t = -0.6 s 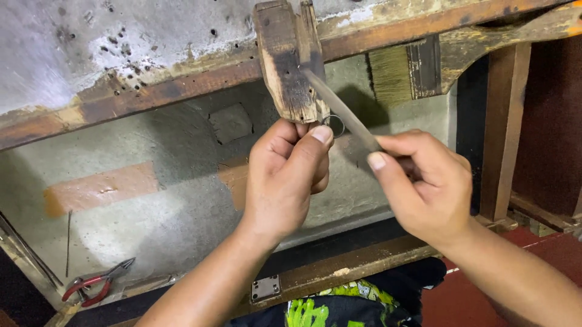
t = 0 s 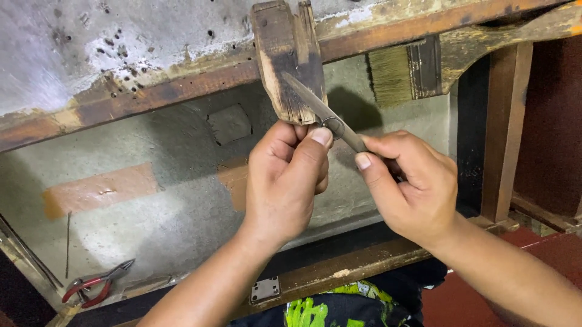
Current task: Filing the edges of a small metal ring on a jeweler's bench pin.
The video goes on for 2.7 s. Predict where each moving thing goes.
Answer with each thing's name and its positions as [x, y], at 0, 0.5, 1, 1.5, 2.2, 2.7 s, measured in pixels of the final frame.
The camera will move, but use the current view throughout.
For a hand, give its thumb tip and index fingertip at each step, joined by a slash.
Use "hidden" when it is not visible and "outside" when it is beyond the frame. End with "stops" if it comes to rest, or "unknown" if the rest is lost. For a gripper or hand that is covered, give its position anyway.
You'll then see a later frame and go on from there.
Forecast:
small metal ring: [333, 127] [345, 155] [350, 174] [359, 186] [355, 184] [350, 184]
metal hand file: [329, 118] [385, 90] [378, 122] [394, 139] [391, 151] [371, 165]
left hand: [321, 135]/[312, 153] [335, 160]/[327, 178] [339, 185]/[333, 173] [351, 205]/[347, 191] [346, 190]/[344, 178] [338, 185]/[344, 195]
right hand: [363, 157]/[364, 143] [389, 166]/[389, 144] [363, 174]/[360, 163] [373, 181]/[364, 168] [368, 185]/[366, 173] [362, 198]/[358, 175]

